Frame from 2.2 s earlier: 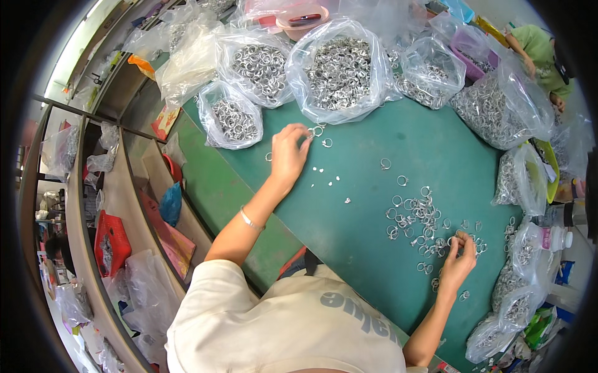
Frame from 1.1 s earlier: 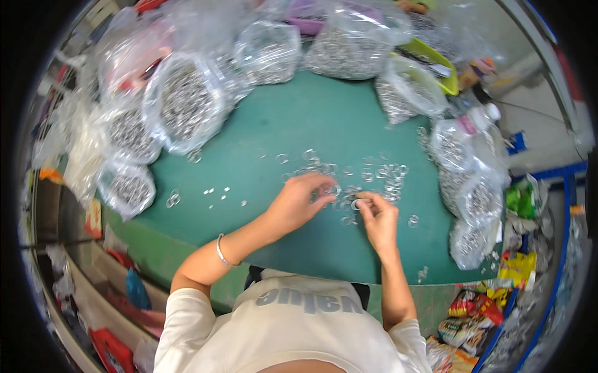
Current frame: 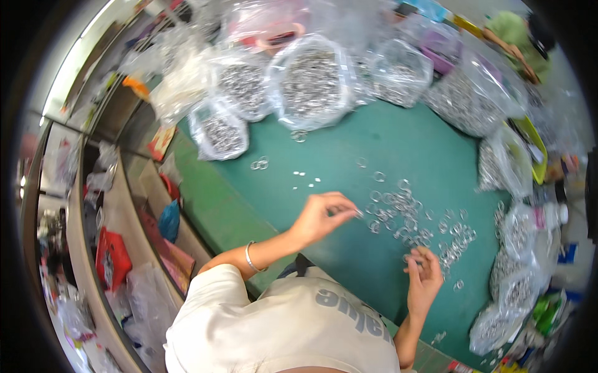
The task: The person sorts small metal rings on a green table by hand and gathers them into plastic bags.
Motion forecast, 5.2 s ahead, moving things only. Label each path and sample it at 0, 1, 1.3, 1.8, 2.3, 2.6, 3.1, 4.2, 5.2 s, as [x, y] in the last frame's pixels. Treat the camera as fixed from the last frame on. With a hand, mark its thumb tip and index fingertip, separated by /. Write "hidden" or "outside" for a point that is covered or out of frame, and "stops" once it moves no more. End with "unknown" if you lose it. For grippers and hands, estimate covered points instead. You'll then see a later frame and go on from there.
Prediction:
small silver ring: hidden hidden [402, 234] [404, 233] [410, 223] [497, 111] [520, 62] hidden hidden
small silver ring: hidden hidden hidden [288, 174] [261, 165] stops
left hand: [353, 214]/[356, 211] [383, 220]/[391, 213] [390, 203]/[404, 191] [287, 182]/[285, 168] [319, 191]/[320, 174] [359, 193]/[363, 173] [363, 202]/[367, 172] [401, 178]/[410, 160] [372, 205]/[380, 196]
right hand: [410, 261]/[418, 248] [434, 252]/[441, 244] [403, 239]/[407, 234] [404, 234]/[408, 223] [408, 227]/[409, 226] [498, 108]/[497, 112] [519, 67]/[519, 63] [447, 253]/[451, 243] [425, 220]/[430, 208]

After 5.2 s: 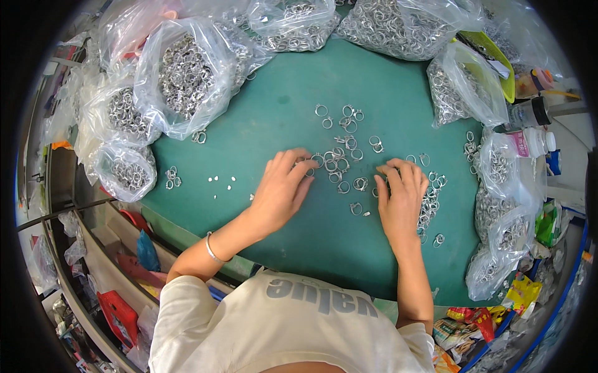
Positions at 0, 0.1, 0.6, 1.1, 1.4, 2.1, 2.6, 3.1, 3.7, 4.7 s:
small silver ring: hidden hidden hidden hidden [352, 147] [533, 84] hidden hidden hidden hidden
left hand: [308, 182]/[313, 170] [325, 176]/[329, 164] [338, 177]/[344, 163] [334, 146]/[338, 135] [344, 151]/[344, 147] [322, 159]/[331, 155] [317, 146]/[317, 131] [328, 133]/[331, 116] [325, 135]/[327, 123] [365, 230]/[392, 208]
right hand: [379, 180]/[382, 164] [360, 173]/[361, 160] [367, 179]/[368, 177] [353, 155]/[353, 136] [362, 164]/[362, 146] [521, 82]/[519, 80] [483, 27]/[477, 18] [372, 174]/[373, 162] [372, 161]/[375, 154] [392, 229]/[409, 205]

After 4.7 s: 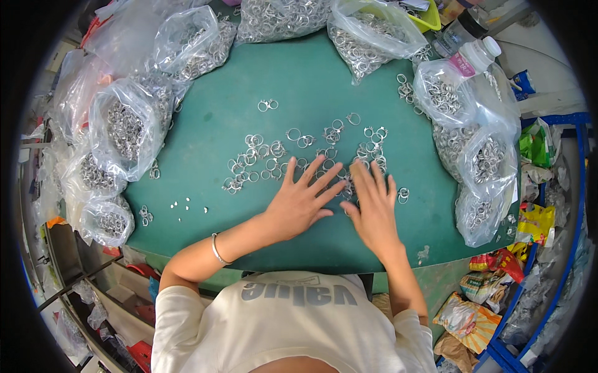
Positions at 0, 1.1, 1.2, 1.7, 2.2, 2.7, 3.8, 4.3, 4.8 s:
left hand: [322, 210]/[339, 179] [299, 206]/[311, 190] [301, 189]/[311, 173] [337, 186]/[344, 177] [342, 214]/[354, 200] [339, 198]/[348, 189] [339, 190]/[339, 185] [322, 228]/[329, 202] [276, 210]/[274, 191]
right hand: [349, 200]/[355, 171] [364, 202]/[367, 186] [354, 190]/[355, 172] [367, 210]/[374, 192] [385, 210]/[384, 195] [397, 206]/[402, 191] [378, 156]/[379, 135] [349, 177]/[344, 147] [321, 204]/[310, 174]

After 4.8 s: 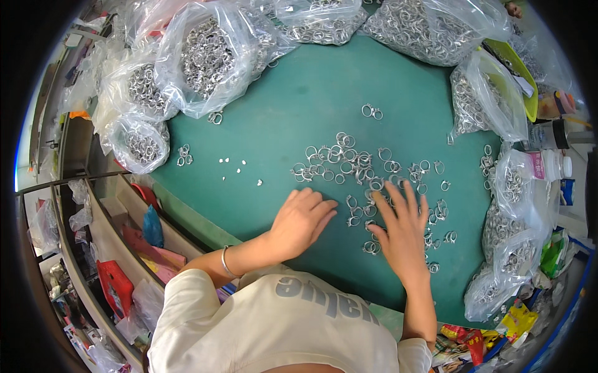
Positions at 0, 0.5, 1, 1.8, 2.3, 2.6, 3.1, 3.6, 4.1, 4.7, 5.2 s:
small silver ring: hidden hidden [340, 153] [344, 208] [347, 214] [344, 233] [345, 217] [338, 261] [338, 282] [345, 283] [334, 291]
small silver ring: hidden hidden [342, 154] [346, 216] [346, 227] [347, 243] [342, 226] [341, 263] [342, 285] [347, 286] [335, 295]
left hand: [333, 214]/[340, 196] [320, 202]/[320, 177] [321, 190]/[322, 174] [336, 210]/[341, 203] [337, 205]/[349, 217] [340, 230]/[345, 233] [336, 206]/[343, 218] [330, 263]/[340, 254] [320, 269]/[337, 267] [334, 281]/[347, 272] [328, 288]/[340, 280]
right hand: [373, 226]/[380, 196] [380, 213]/[392, 188] [337, 166]/[339, 157] [348, 211]/[346, 214] [347, 222]/[348, 233] [347, 234]/[352, 246] [338, 240]/[348, 223] [342, 265]/[337, 260] [354, 282]/[335, 289] [348, 289]/[341, 287] [339, 296]/[330, 293]

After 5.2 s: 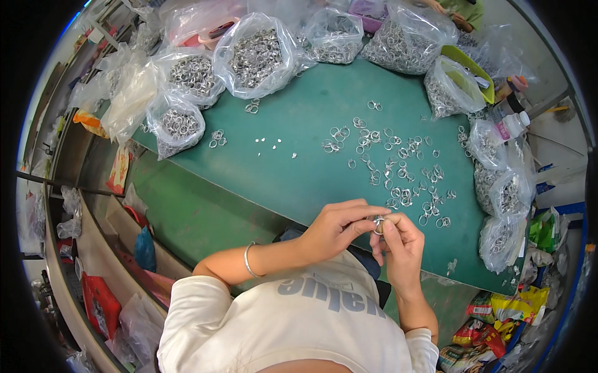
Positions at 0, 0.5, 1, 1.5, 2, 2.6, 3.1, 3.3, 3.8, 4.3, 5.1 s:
small silver ring: [378, 223] [367, 236] [360, 236] [357, 239] [353, 243] [350, 247] [353, 234] [352, 230] [341, 188] [462, 165] hidden
small silver ring: [379, 228] [369, 238] [362, 238] [358, 242] [355, 247] [354, 250] [356, 239] [355, 235] [371, 213] [437, 211] [357, 164]
left hand: [372, 223]/[381, 214] [359, 232]/[370, 224] [354, 237]/[360, 225] [351, 234]/[362, 228] [345, 245]/[361, 230] [346, 249]/[342, 248] [345, 224]/[346, 234] [346, 223]/[345, 230] [334, 184]/[339, 190] [459, 160]/[459, 162] [348, 161]/[348, 162]
right hand: [385, 222]/[375, 226] [374, 236]/[373, 237] [361, 239]/[360, 243] [360, 240]/[360, 244] [359, 250]/[358, 249] [357, 252]/[359, 251] [357, 239]/[356, 235] [356, 232]/[356, 228] [363, 222]/[359, 217] [439, 211]/[433, 206] [397, 189]/[396, 180]

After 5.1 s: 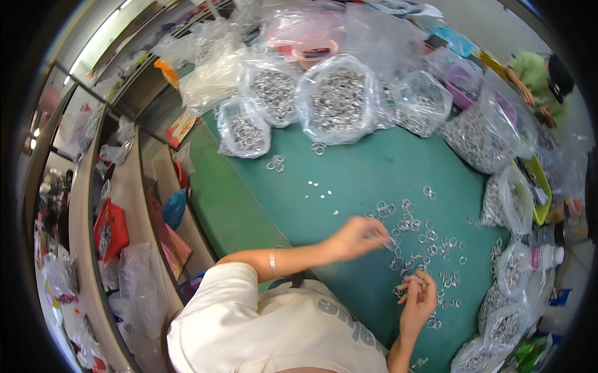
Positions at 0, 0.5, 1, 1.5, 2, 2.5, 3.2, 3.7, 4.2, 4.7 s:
small silver ring: [390, 243] [309, 143] [311, 184] hidden hidden hidden hidden hidden hidden hidden
left hand: [383, 238]/[383, 238] [314, 147]/[313, 142] [308, 183]/[321, 169] [318, 164]/[322, 140] [365, 231]/[377, 223] [370, 228]/[382, 216] [385, 261]/[409, 249] [371, 293]/[400, 278] [381, 282]/[398, 275] [363, 235]/[370, 231]
right hand: [412, 281]/[416, 271] [390, 282]/[392, 275] [382, 287]/[385, 279] [399, 284]/[406, 276] [387, 277]/[393, 262] [413, 284]/[424, 274] [421, 309]/[445, 302] [390, 312]/[413, 293] [407, 285]/[416, 275] [433, 285]/[442, 272]

